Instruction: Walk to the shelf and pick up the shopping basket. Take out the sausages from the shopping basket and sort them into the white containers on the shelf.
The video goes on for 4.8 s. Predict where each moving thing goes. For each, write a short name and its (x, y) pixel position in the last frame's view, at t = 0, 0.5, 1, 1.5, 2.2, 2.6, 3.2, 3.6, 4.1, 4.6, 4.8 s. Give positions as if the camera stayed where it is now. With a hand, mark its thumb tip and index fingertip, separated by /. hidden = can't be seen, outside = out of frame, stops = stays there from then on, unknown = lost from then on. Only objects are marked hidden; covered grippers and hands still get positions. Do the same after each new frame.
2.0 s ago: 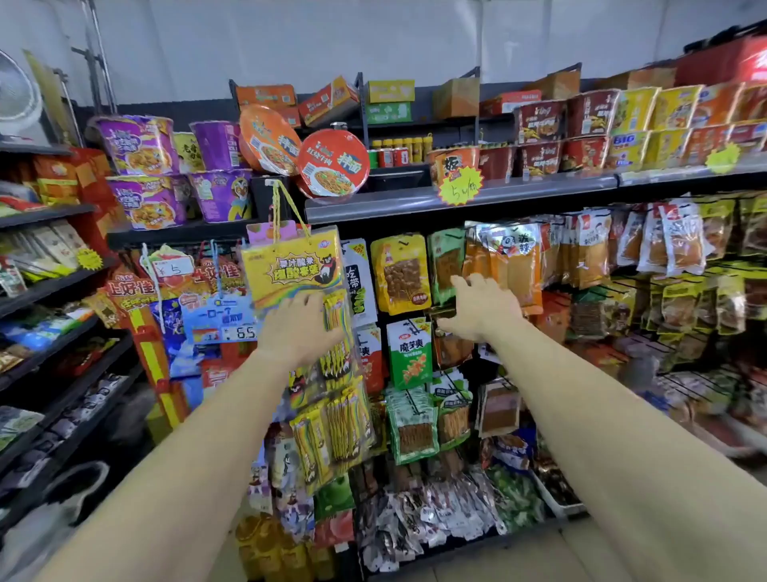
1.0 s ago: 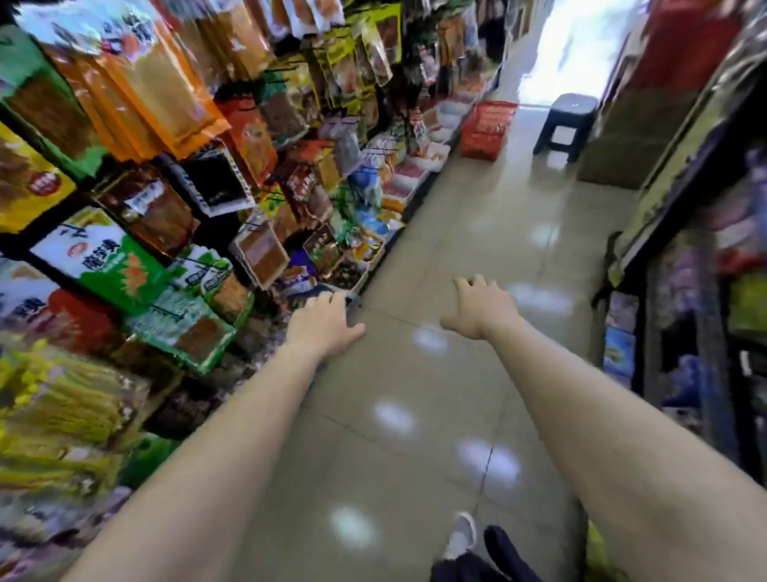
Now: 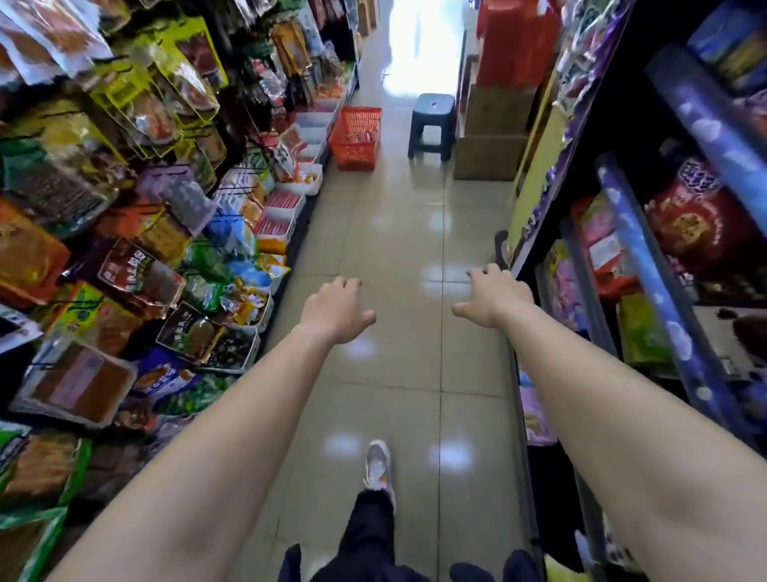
left hand: (373, 312)/(355, 282) (360, 164)/(347, 152) (386, 85)/(373, 77) (377, 43)/(368, 39) (382, 5)/(375, 5) outside outside outside/(322, 1) (342, 29)/(335, 39) (356, 121)/(351, 128) (360, 128)/(356, 135)
right hand: (454, 305)/(471, 278) (414, 164)/(433, 147) (428, 82)/(441, 74) (415, 35)/(424, 28) (416, 2)/(422, 0) outside outside outside (342, 24)/(338, 30) (359, 114)/(353, 118) (363, 120)/(358, 123)

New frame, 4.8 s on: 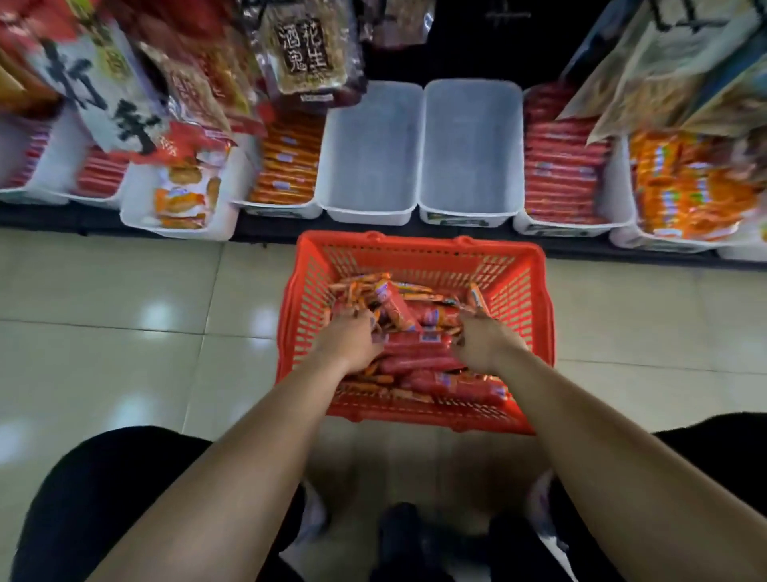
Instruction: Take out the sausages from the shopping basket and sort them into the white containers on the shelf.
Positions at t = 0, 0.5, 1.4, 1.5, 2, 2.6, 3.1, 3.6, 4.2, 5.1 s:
thick red sausage: (416, 342) (422, 340) (355, 268) (348, 251) (347, 150) (363, 183) stops
thick red sausage: (455, 385) (438, 380) (443, 294) (446, 276) (436, 203) (375, 163) (384, 186) stops
thick red sausage: (397, 305) (397, 305) (397, 305) (397, 305) (397, 305) (397, 305) (397, 305) (397, 305) (402, 325) (374, 289)
thick red sausage: (422, 364) (422, 364) (422, 364) (422, 364) (422, 364) (422, 364) (422, 364) (422, 364) (430, 361) (470, 288)
left hand: (384, 338)/(367, 323) (413, 358)/(402, 323) (345, 296)/(321, 277) (340, 279)/(314, 262) (344, 168)/(328, 155) (311, 209)/(307, 197) (339, 256)/(334, 241) (382, 340)/(375, 317) (375, 326)/(392, 298) (375, 304)/(353, 303)
right hand: (452, 347)/(460, 323) (445, 383)/(449, 363) (442, 316)/(460, 295) (444, 296)/(462, 280) (439, 225)/(452, 206) (373, 173)/(389, 169) (424, 228)/(422, 219) (425, 353)/(430, 343) (449, 373)/(453, 346) (476, 310)/(495, 298)

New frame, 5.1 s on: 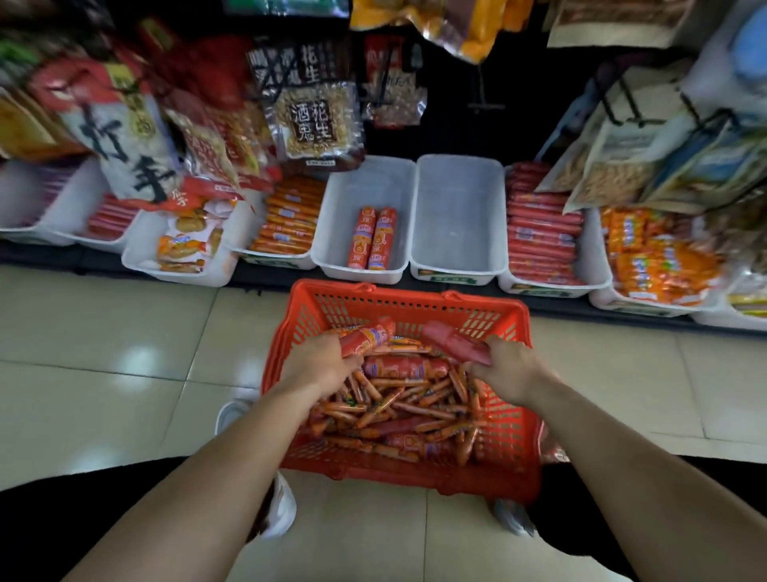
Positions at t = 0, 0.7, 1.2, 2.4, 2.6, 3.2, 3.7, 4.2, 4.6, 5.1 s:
thick red sausage: (363, 340) (321, 256) (341, 217) (339, 234) stops
thick red sausage: (458, 343) (399, 235) stops
left hand: (363, 354)/(342, 353) (318, 276)/(307, 266) (341, 230)/(323, 220) (371, 397)/(358, 372) (384, 411)/(376, 385) (373, 411)/(373, 382) (342, 399)/(355, 382) (357, 432)/(351, 396) (356, 429)/(348, 395) (361, 418)/(360, 383)
right hand: (462, 364)/(481, 353) (395, 244)/(411, 238) (393, 251)/(404, 250) (429, 404)/(435, 371) (439, 456)/(434, 403) (439, 430)/(433, 404) (426, 418)/(419, 375) (420, 428)/(420, 389) (412, 428)/(416, 395) (402, 419)/(417, 396)

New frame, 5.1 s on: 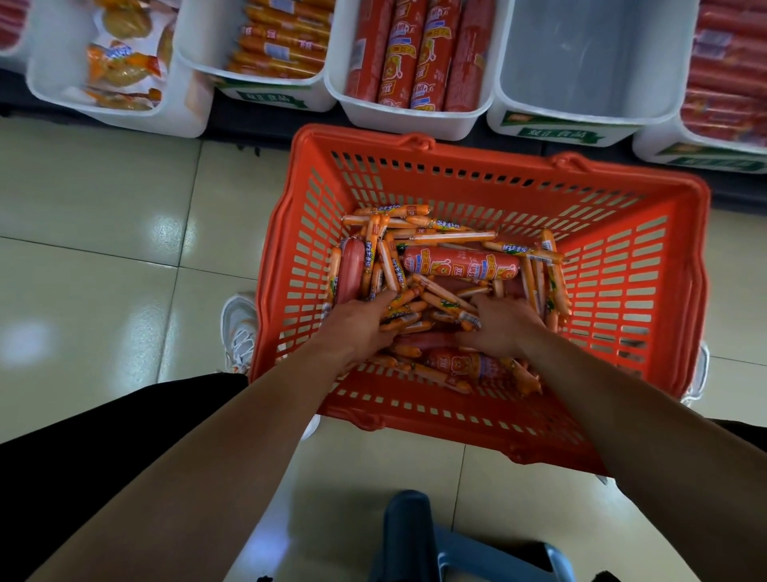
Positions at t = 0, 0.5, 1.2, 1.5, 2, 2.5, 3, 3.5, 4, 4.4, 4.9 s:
bunch of thin orange sausages: (401, 311) (395, 307) (424, 155) (449, 29) (457, 19) (436, 16) (604, 29) (597, 65) (585, 89) (590, 90) (566, 78)
bunch of thin orange sausages: (452, 307) (453, 301) (601, 112) (601, 32) (553, 99) (530, 89) (567, 107) stops
left hand: (397, 332)/(397, 286) (387, 317)/(391, 298) (401, 168)/(408, 115) (434, 30)/outside (442, 20)/outside (424, 22)/outside (594, 25)/outside (585, 101)/(604, 27) (586, 98)/(590, 65) (587, 92)/(597, 58) (458, 204)/(457, 187)
right hand: (450, 335)/(470, 304) (470, 324)/(475, 306) (620, 154)/(650, 129) (616, 67)/(653, 50) (603, 79)/(601, 83) (523, 93)/(533, 45) (720, 102)/(717, 67) (688, 104)/(679, 91) (683, 102)/(673, 92) (685, 99)/(679, 88) (594, 168)/(588, 128)

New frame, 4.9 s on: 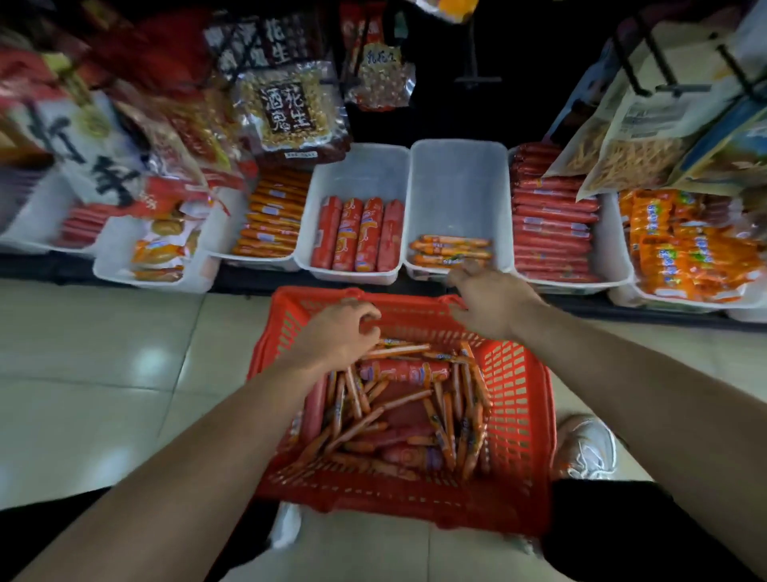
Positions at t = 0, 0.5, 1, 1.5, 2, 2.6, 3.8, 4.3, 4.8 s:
thick red sausage: (314, 408) (314, 408) (319, 400) (318, 374) (336, 380) (340, 356) (311, 247) (343, 218) (339, 224)
thick red sausage: (403, 372) (403, 372) (393, 381) (398, 391) (397, 389) (406, 366) (360, 228) stops
left hand: (377, 329)/(379, 318) (375, 378)/(358, 342) (342, 355)/(342, 328) (340, 404)/(316, 359) (342, 408)/(314, 376) (341, 377)/(320, 359) (302, 264)/(286, 248) (339, 238)/(329, 213) (326, 323)/(324, 305)
right hand: (451, 305)/(449, 281) (428, 385)/(429, 351) (401, 400)/(417, 372) (395, 412)/(417, 391) (392, 407)/(412, 387) (407, 389)/(419, 359) (383, 267)/(387, 258) (401, 271)/(402, 253) (420, 318)/(421, 293)

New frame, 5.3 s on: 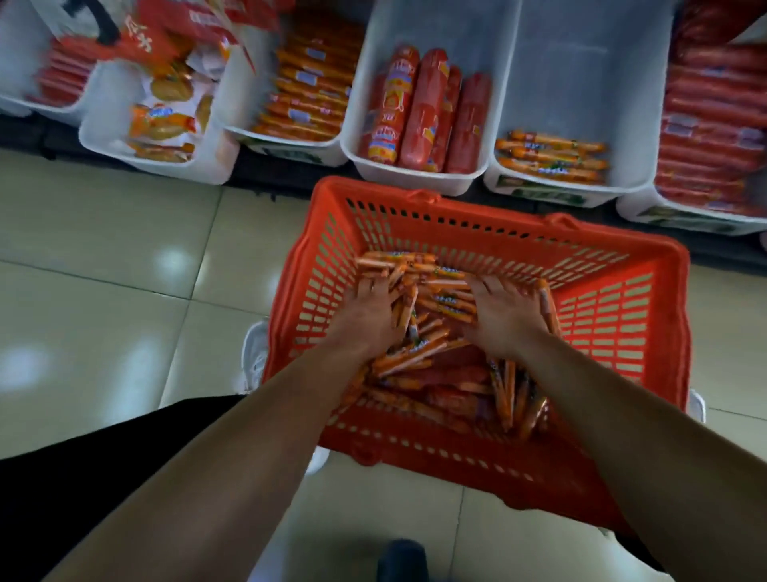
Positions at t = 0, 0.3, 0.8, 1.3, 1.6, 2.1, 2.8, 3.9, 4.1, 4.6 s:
bunch of thin orange sausages: (401, 310) (402, 300) (406, 305) (408, 309) (405, 319) (398, 270) (463, 117) (457, 127) (450, 121) (450, 110)
bunch of thin orange sausages: (449, 298) (435, 294) (447, 303) (455, 313) (461, 315) (494, 250) (571, 129) (538, 133) (537, 135) (551, 143)
left hand: (410, 320)/(380, 273) (417, 330)/(377, 269) (406, 337)/(380, 293) (407, 342)/(384, 316) (401, 343)/(377, 310) (374, 313)/(361, 261) (435, 167)/(428, 119) (443, 165)/(436, 125) (437, 161)/(429, 112) (439, 151)/(429, 106)
right hand: (453, 322)/(470, 272) (433, 317)/(448, 264) (448, 330)/(464, 310) (458, 339)/(470, 321) (463, 348)/(475, 328) (516, 312)/(529, 291) (622, 156)/(619, 139) (536, 150)/(533, 135) (565, 141)/(550, 144) (591, 159)/(569, 140)

